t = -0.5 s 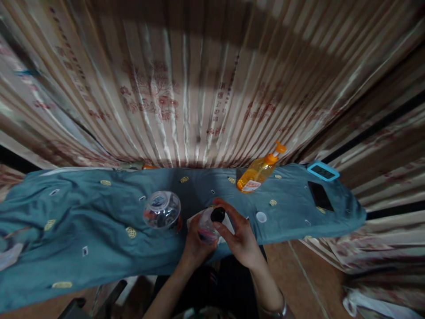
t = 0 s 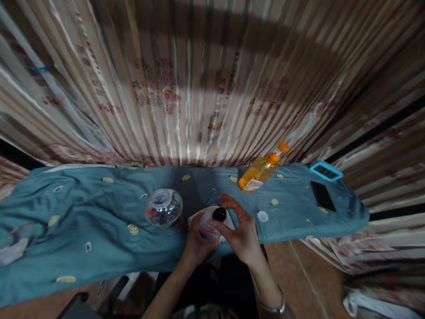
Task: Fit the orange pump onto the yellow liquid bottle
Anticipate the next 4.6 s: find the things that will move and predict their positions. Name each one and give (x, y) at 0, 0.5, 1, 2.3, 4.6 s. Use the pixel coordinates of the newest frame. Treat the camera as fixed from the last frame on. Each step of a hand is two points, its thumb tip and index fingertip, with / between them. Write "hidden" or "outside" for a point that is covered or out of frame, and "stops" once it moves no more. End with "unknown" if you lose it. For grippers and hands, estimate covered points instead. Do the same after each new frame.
small clear bottle with pink label: (210, 224) (212, 224) (212, 222) (223, 217) (223, 217)
black bottle cap: (219, 214) (237, 205) (246, 202) stops
large clear bottle with orange label: (165, 208) (165, 208) (165, 208) (165, 208) (174, 243)
left hand: (215, 235)/(205, 214) (214, 236)/(203, 213) (215, 234)/(204, 214) (153, 242)/(155, 254) (143, 254)/(152, 246)
right hand: (209, 220)/(217, 211) (233, 207)/(233, 204) (243, 204)/(250, 196) (218, 229)/(233, 211) (227, 240)/(244, 217)

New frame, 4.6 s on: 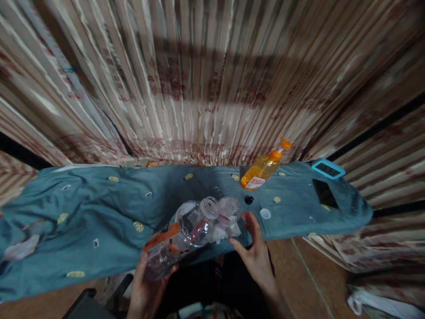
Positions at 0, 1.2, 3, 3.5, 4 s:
large clear bottle with orange label: (181, 237) (166, 241) (290, 284) (283, 283) hidden
left hand: (150, 248)/(158, 242) (138, 250)/(136, 232) (232, 310)/(227, 243) outside/(267, 247) (267, 306)/(245, 235)
right hand: (231, 236)/(247, 213) (218, 223)/(222, 212) unknown

